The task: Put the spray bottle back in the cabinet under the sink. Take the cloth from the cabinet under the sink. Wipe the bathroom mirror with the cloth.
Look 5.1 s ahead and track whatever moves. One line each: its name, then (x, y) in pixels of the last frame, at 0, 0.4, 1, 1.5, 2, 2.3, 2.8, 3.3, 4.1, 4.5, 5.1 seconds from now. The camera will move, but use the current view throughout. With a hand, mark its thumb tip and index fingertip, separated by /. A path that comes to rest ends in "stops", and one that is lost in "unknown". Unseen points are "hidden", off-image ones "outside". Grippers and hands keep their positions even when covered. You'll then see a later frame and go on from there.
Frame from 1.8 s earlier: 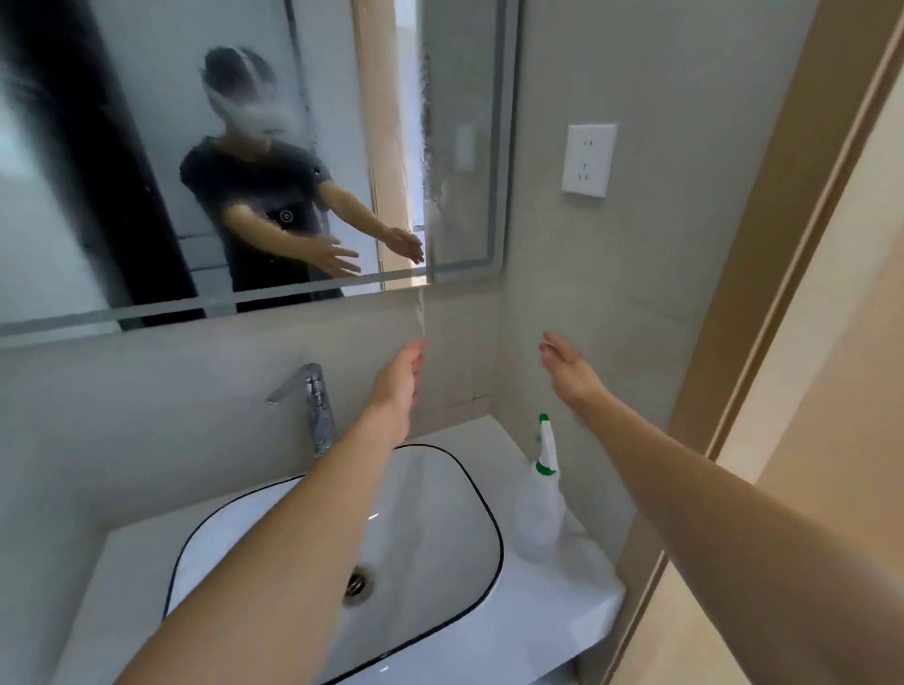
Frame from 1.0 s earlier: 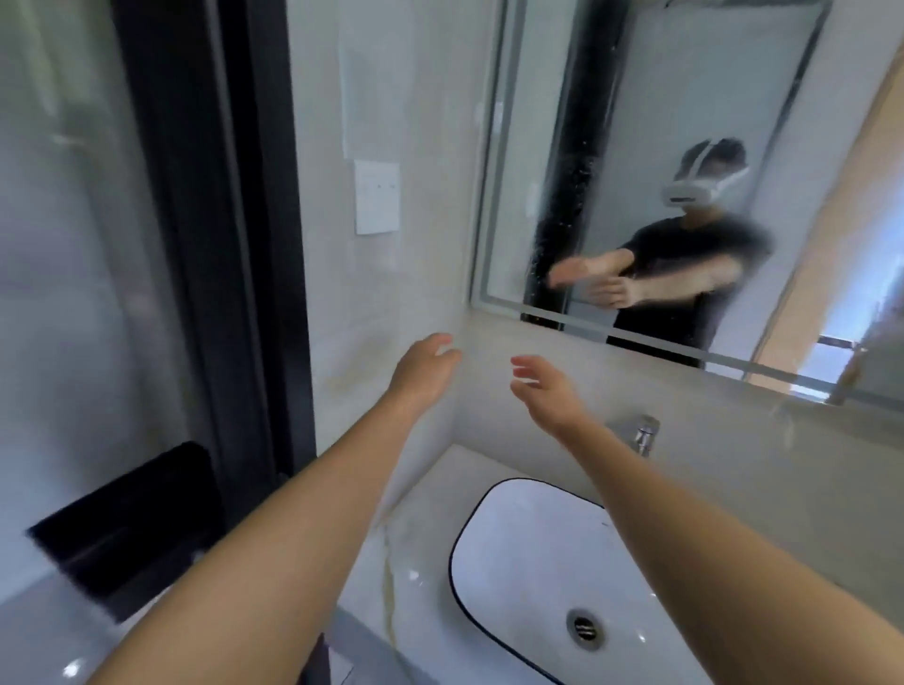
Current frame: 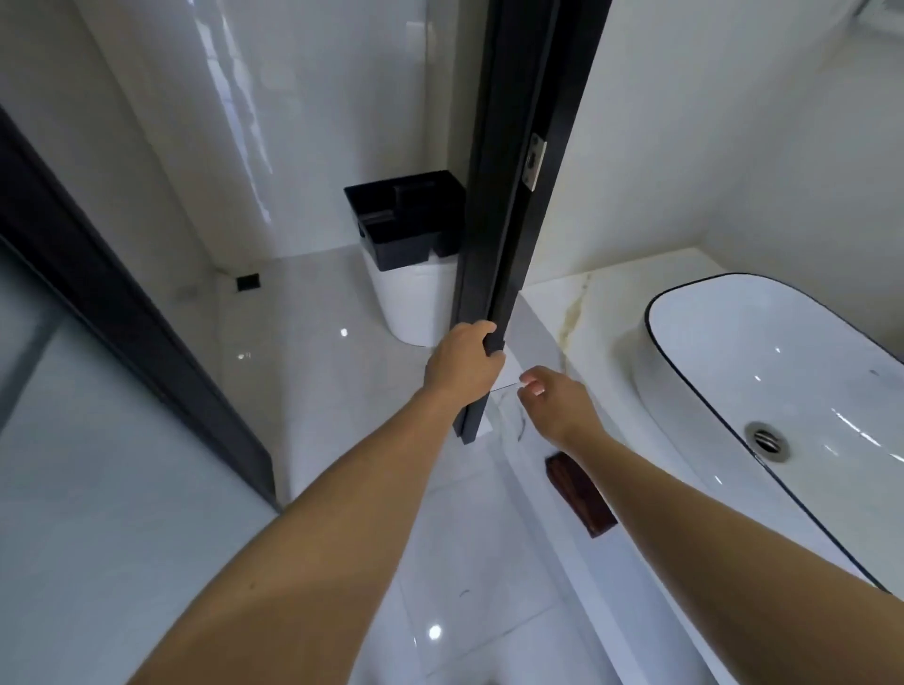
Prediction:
brown folded cloth: (582, 494) (582, 494) (582, 494) (582, 494) (582, 494) (582, 494) (583, 502) (579, 506) (463, 416) (472, 294) outside
left hand: (497, 348)/(489, 320) (483, 414)/(478, 389) (539, 429)/(541, 407) (547, 455)/(550, 434) (582, 475)/(582, 461) (580, 468)/(568, 466) (579, 469)/(595, 451) (587, 476)/(589, 461) (454, 379)/(449, 375) (455, 250)/(448, 240) outside
right hand: (524, 384)/(521, 377) (507, 447)/(505, 438) (546, 458)/(550, 448) (562, 488)/(569, 476) (589, 510)/(596, 500) (598, 507)/(596, 510) (608, 505)/(629, 493) (616, 504)/(620, 499) (493, 394)/(489, 394) (516, 259)/(508, 269) outside

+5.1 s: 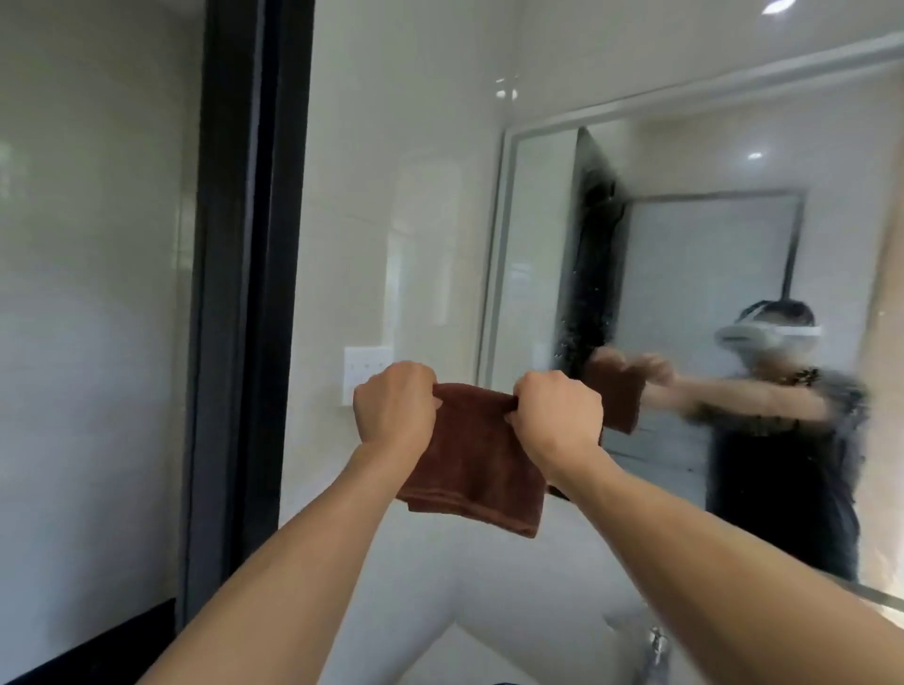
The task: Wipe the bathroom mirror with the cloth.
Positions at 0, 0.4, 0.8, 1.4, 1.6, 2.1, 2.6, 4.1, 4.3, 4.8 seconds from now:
brown folded cloth: (473, 458) (612, 377) (654, 326) (669, 308) (670, 299) (672, 264) (733, 199) (668, 133) (625, 159) (622, 216)
left hand: (432, 389)/(426, 395) (594, 331)/(585, 333) (639, 280)/(639, 276) (636, 281)/(644, 275) (608, 259)/(610, 255) (604, 261)/(597, 262) (601, 210)/(596, 198) (566, 200)/(568, 181) (556, 208)/(558, 189) (545, 207)/(541, 195)
right hand: (535, 409)/(528, 412) (685, 344)/(677, 343) (723, 286)/(722, 287) (655, 295)/(703, 272) (635, 281)/(683, 250) (635, 261)/(667, 217) (681, 186)/(716, 145) (609, 148)/(630, 99) (574, 179)/(585, 135) (582, 236)/(583, 195)

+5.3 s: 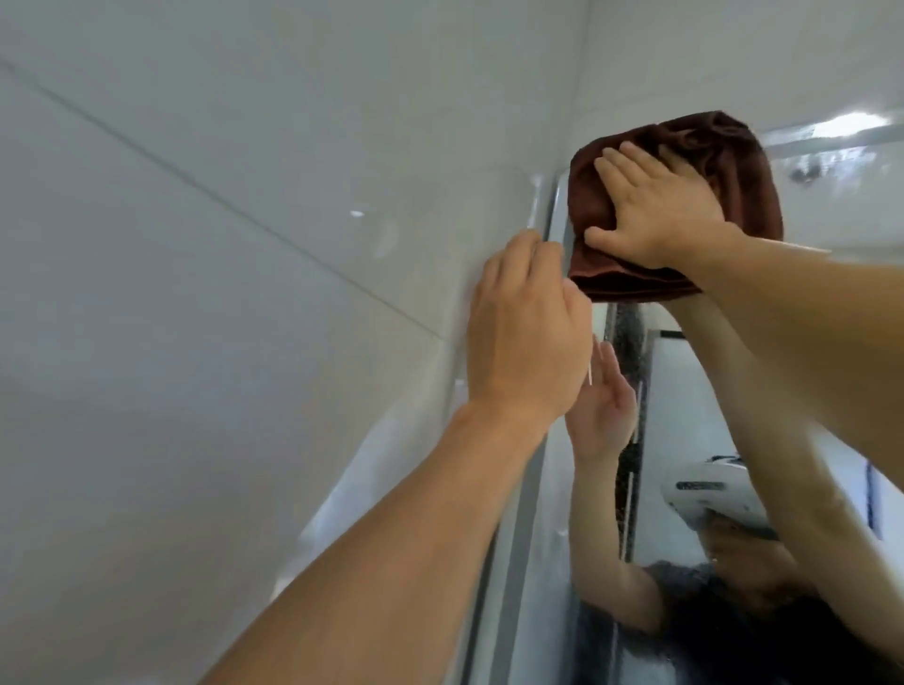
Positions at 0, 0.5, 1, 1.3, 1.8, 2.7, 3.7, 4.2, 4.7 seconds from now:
brown folded cloth: (672, 209) (629, 267) (685, 513) (676, 351) (601, 669) outside (828, 582) outside outside
left hand: (555, 279)/(556, 262) (524, 295)/(513, 264) (528, 420)/(535, 371) (489, 376)/(519, 312) (492, 502)/(513, 441) (502, 528)/(512, 468) (595, 501)/(589, 444) outside/(606, 630) (806, 522)/(777, 447)
right hand: (584, 227)/(604, 158) (535, 294)/(560, 222) (584, 549)/(588, 433) (572, 367)/(615, 290) outside/(519, 569) outside/(509, 586) (693, 623)/(712, 480) outside (881, 599)/(902, 449)

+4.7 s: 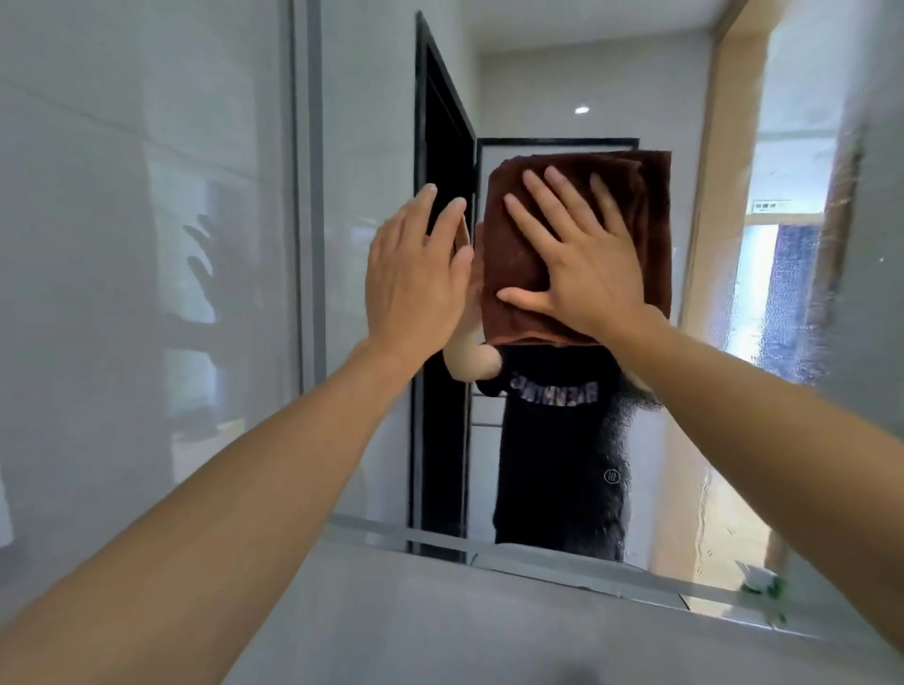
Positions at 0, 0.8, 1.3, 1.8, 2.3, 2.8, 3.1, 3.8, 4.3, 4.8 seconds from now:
brown folded cloth: (576, 250) (608, 431) (665, 289) (643, 296) (731, 102) outside outside outside outside outside
left hand: (458, 249)/(450, 204) (541, 325)/(540, 275) (638, 227)/(635, 191) (703, 284)/(669, 236) (845, 84)/(838, 2) outside outside outside outside outside
right hand: (505, 286)/(523, 195) (546, 466)/(537, 384) (584, 303)/(622, 220) (754, 224)/(745, 139) outside outside outside outside outside outside

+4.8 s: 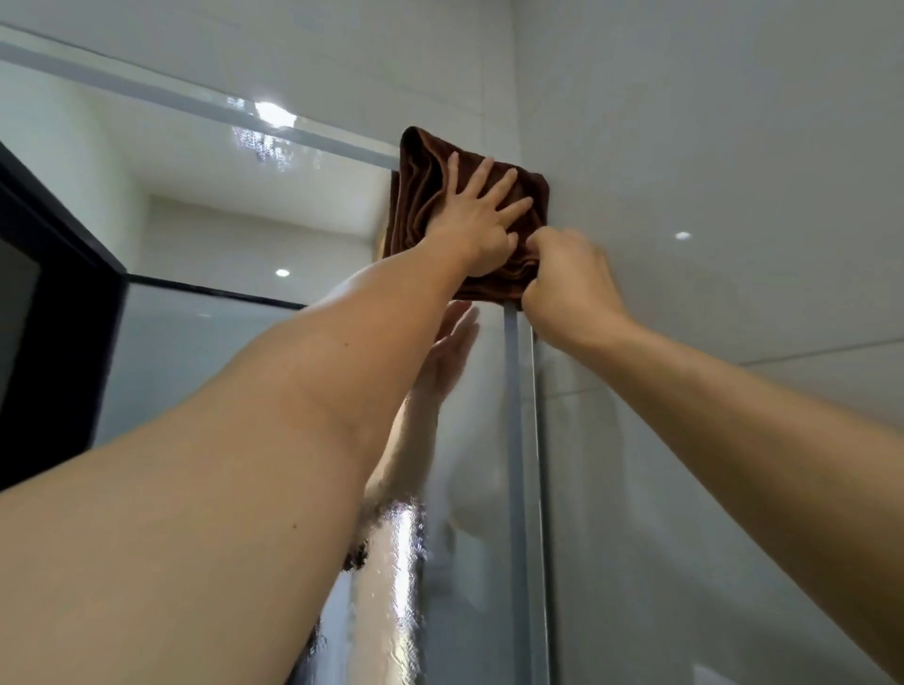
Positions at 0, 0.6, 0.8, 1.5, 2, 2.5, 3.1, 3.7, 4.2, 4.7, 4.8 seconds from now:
brown folded cloth: (468, 219) (441, 380) (379, 266) (415, 444) (473, 559) (388, 482) outside outside outside (281, 458) (279, 471)
left hand: (520, 230)/(526, 194) (491, 411)/(509, 355) (442, 267)/(438, 214) (474, 461)/(483, 393) (548, 575)/(539, 491) (452, 511)/(458, 423) outside outside/(514, 613) outside (356, 454)/(367, 381) (357, 470)/(360, 394)
right hand: (542, 278)/(530, 244) (569, 335)/(562, 310) (564, 328)/(543, 303) (528, 357)/(506, 327) (525, 410)/(505, 381) (576, 498)/(547, 462) (553, 510)/(519, 467) (565, 587)/(530, 539) outside/(511, 629) (531, 608)/(502, 552) (518, 610)/(492, 542)

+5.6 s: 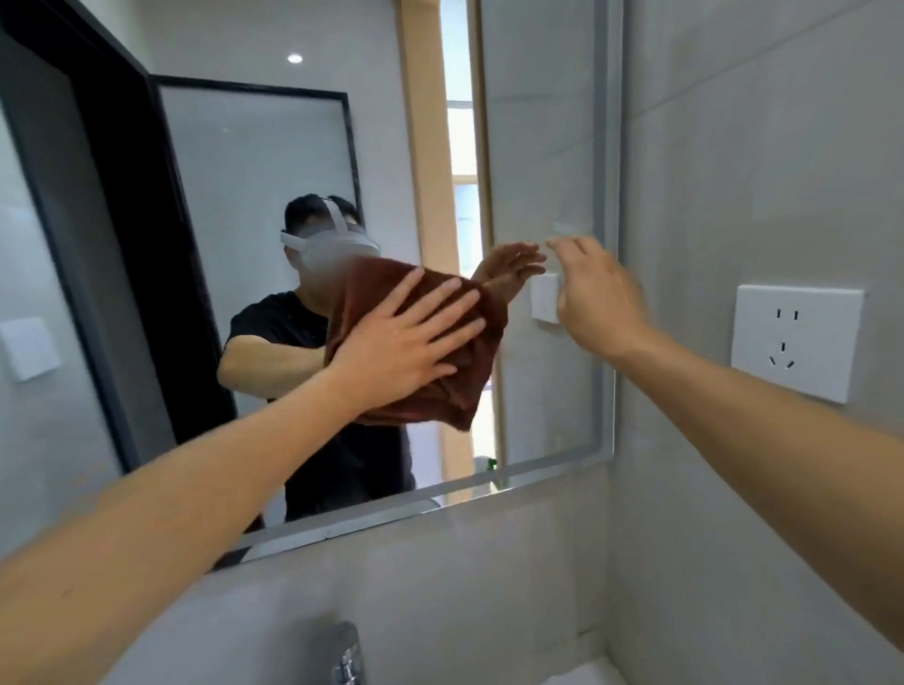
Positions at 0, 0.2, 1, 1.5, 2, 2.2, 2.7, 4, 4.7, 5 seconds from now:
brown folded cloth: (417, 342) (364, 218) (465, 250) (549, 414) (515, 220) (436, 41) outside outside (559, 7) (546, 64)
left hand: (454, 359)/(474, 310) (422, 211)/(417, 145) (517, 245)/(522, 190) (583, 423)/(600, 379) (564, 224)/(577, 170) (487, 5)/outside outside outside (633, 6)/outside outside
right hand: (577, 280)/(554, 238) (597, 264)/(571, 215) (609, 257)/(578, 216) (640, 290)/(613, 269) (641, 240)/(615, 221) (636, 170)/(611, 133) (558, 2)/outside outside outside (610, 39)/(629, 0)

